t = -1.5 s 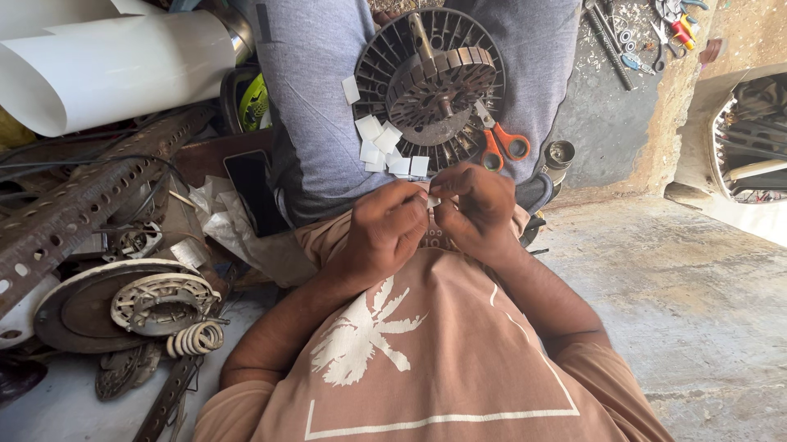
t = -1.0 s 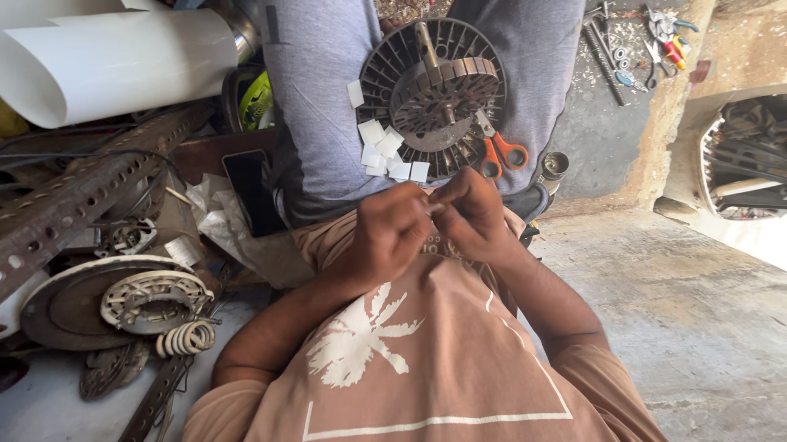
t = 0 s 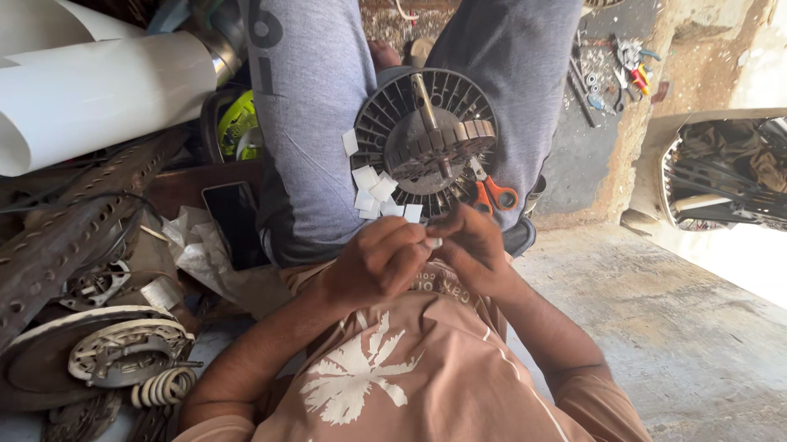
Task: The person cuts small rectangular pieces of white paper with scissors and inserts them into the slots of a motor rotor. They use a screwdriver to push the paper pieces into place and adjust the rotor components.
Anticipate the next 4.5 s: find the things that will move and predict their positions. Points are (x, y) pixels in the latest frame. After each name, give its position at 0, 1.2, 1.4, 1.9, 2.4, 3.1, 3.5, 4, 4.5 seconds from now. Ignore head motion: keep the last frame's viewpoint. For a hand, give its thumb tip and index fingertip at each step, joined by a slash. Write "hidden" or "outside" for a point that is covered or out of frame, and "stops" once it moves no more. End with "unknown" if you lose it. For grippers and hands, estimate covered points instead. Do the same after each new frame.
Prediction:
slotted metal motor rotor with shaft: (443, 147) (443, 147) (443, 137) (442, 141) (442, 144) (442, 153) (435, 159) (432, 160) (427, 161)
small white paper piece: (432, 243) (445, 165) (446, 159) hidden hidden hidden hidden hidden hidden
left hand: (426, 247)/(415, 251) (423, 156)/(420, 135) (430, 137)/(442, 113) (419, 139)/(441, 126) (435, 150)/(439, 126) (435, 158)/(431, 126) (424, 162)/(404, 137) (411, 151)/(397, 134) (414, 159)/(398, 143)
right hand: (444, 241)/(443, 232) (436, 172)/(454, 158) (441, 159)/(460, 152) (441, 156)/(463, 155) (439, 153)/(453, 143) (439, 127)/(466, 110) (428, 164)/(460, 133) (417, 188)/(454, 134) (412, 177)/(439, 122)

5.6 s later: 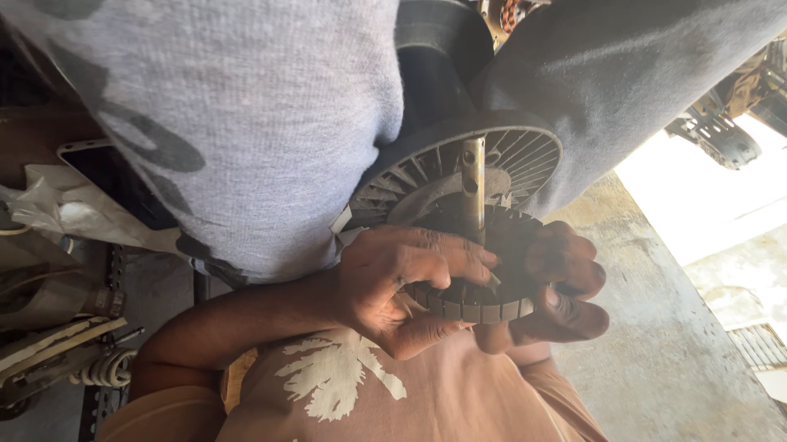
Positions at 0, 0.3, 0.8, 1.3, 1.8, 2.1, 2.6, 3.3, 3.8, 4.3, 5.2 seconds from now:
slotted metal motor rotor with shaft: (473, 260) (478, 268) (494, 286) (507, 308) (499, 298) (488, 292) (438, 277) (472, 281) (500, 271) (517, 313) (520, 326)
small white paper piece: (494, 279) (499, 280) hidden hidden hidden hidden hidden hidden hidden (487, 331) (490, 343)
blue-handled screwdriver: hidden hidden hidden hidden hidden outside outside outside (685, 125) (558, 376) (550, 397)
left hand: (467, 322)/(440, 280) (481, 326)/(475, 253) (493, 313)/(485, 260) (498, 316)/(498, 275) (490, 299)/(479, 284) (469, 299)/(454, 302) (410, 297)/(395, 289) (434, 317)/(422, 298) (445, 326)/(439, 275) (461, 371)/(448, 330) (464, 371)/(455, 349)
right hand: (500, 278)/(551, 284) (491, 289)/(550, 280) (511, 295)/(554, 275) (506, 303)/(575, 311) (603, 270)/(652, 249) outside outside outside outside (542, 364)/(563, 353) (535, 395)/(541, 373)

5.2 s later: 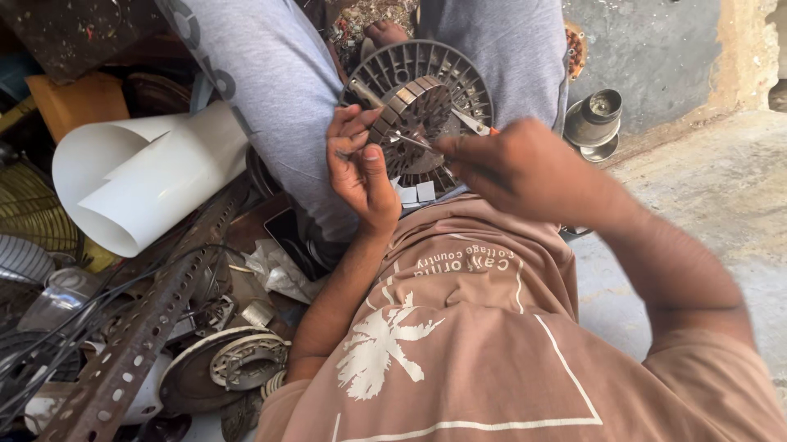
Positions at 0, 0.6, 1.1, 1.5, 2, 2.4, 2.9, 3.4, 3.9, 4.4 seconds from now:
slotted metal motor rotor with shaft: (408, 119) (407, 127) (407, 127) (400, 135) (372, 139) (379, 142) (392, 157) (417, 169) (424, 168) (427, 174)
small white paper piece: (395, 136) (395, 144) (398, 144) (396, 147) (413, 162) (425, 173) (438, 189) hidden hidden hidden
blue-handled screwdriver: (443, 151) (443, 157) (420, 169) (443, 165) (457, 78) (491, 120) (505, 136) (491, 136) (477, 137) (465, 137)
left hand: (373, 148)/(368, 140) (373, 156)/(370, 147) (376, 156)/(372, 150) (374, 161)/(364, 145) (418, 166)/(389, 154) (417, 193)/(398, 188) (423, 203)/(405, 208) (436, 210)/(435, 220) (437, 210)/(435, 222) (438, 220)/(435, 225)
right hand: (459, 171)/(440, 144) (456, 172)/(447, 150) (438, 208)/(432, 171) (460, 189)/(450, 161) (444, 96)/(446, 85) (482, 140)/(476, 126) (509, 153)/(492, 127) outside (544, 123)/(532, 132) (428, 144)/(449, 142)

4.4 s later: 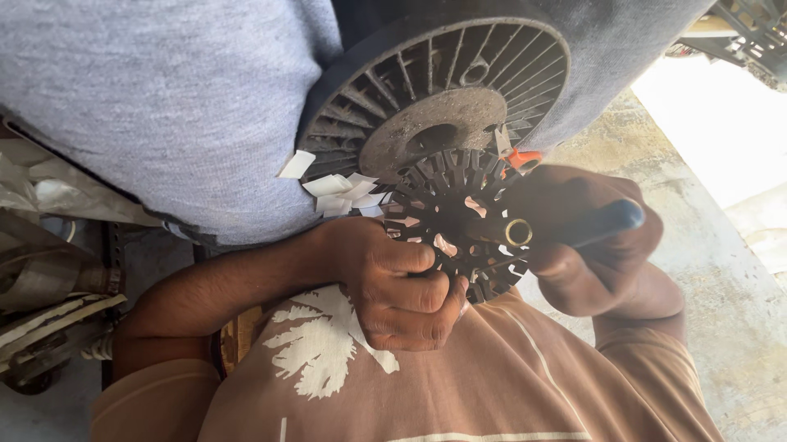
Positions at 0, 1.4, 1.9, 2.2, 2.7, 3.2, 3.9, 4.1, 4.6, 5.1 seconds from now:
slotted metal motor rotor with shaft: (460, 226) (453, 225) (455, 228) (456, 224) (471, 247) (494, 232) (527, 205) stops
blue-handled screwdriver: (578, 230) (523, 181) (520, 268) (490, 334) (740, 216) (586, 204) stops
left hand: (447, 289)/(437, 289) (439, 296)/(421, 292) (442, 295)/(428, 301) (455, 298)/(425, 294) (457, 300)/(427, 313) (521, 323)/(482, 298) outside (480, 425)/(503, 416) outside (110, 222)/(110, 206)
right hand: (541, 246)/(539, 215) (542, 184)/(503, 194) (500, 309)/(500, 257) (456, 344)/(456, 292) (672, 157)/(661, 153) (532, 216)/(562, 187) (551, 238)/(551, 231) (627, 214)/(632, 212) (621, 199)/(622, 195) (518, 250)/(518, 255)

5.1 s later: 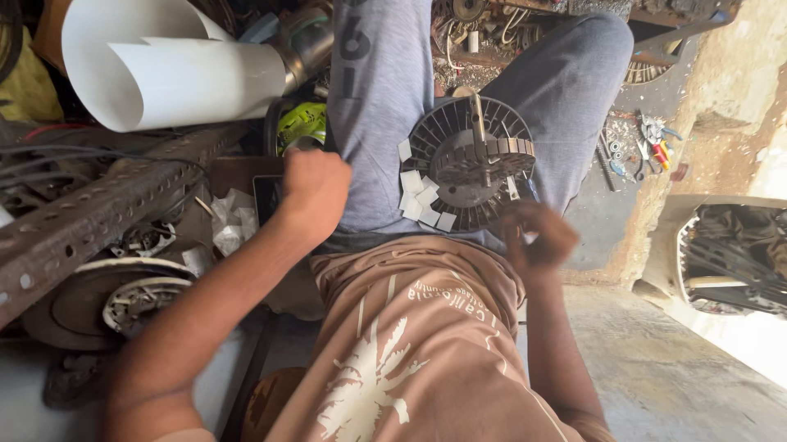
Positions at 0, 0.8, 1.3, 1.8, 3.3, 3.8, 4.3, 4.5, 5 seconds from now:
small white paper piece: hidden hidden (474, 244) (476, 259) (480, 262) (473, 252) (477, 257) (470, 254) (468, 246)
left hand: (318, 189)/(320, 187) (454, 240)/(452, 249) (480, 247)/(473, 246) (484, 252)/(474, 257) (485, 260)/(475, 262) (481, 253)/(472, 258) (484, 254)/(475, 259) (475, 251)/(468, 255) (478, 239)/(469, 241)
right hand: (509, 213)/(509, 214) (459, 246)/(459, 241) (481, 245)/(484, 241) (491, 259)/(483, 253) (486, 264)/(476, 261) (475, 255)/(466, 254) (482, 261)/(470, 257) (474, 258)/(464, 259) (470, 244)/(467, 243)

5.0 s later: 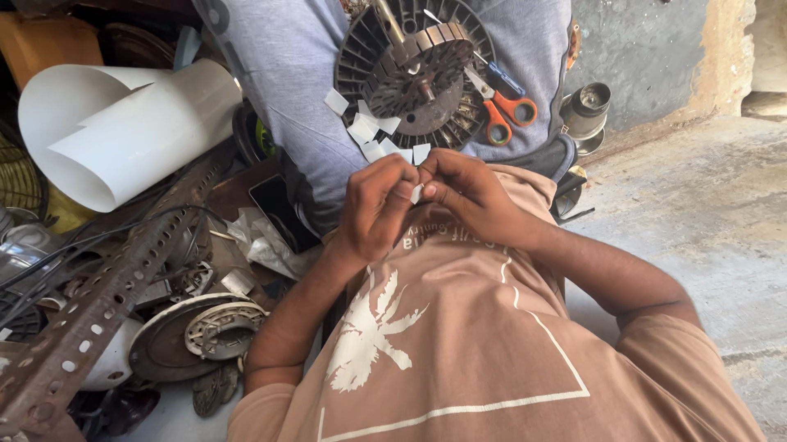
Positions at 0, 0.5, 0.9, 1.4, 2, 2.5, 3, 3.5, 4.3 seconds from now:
small white paper piece: (417, 193) (420, 190) (422, 188) (422, 190) (433, 205) (430, 201) (432, 205) (424, 201) (427, 195)
left hand: (414, 184)/(414, 188) (407, 175)/(411, 191) (418, 193)/(414, 192) (419, 192)/(417, 197) (429, 198)/(421, 198) (430, 203)/(423, 199) (428, 207)/(424, 200) (420, 197)/(413, 195) (425, 195)/(417, 191)
right hand: (422, 189)/(424, 188) (443, 168)/(430, 187) (432, 185)/(432, 178) (435, 193)/(436, 186) (455, 196)/(440, 195) (443, 203)/(438, 196) (440, 201)/(436, 201) (437, 196)/(429, 194) (432, 195)/(428, 196)

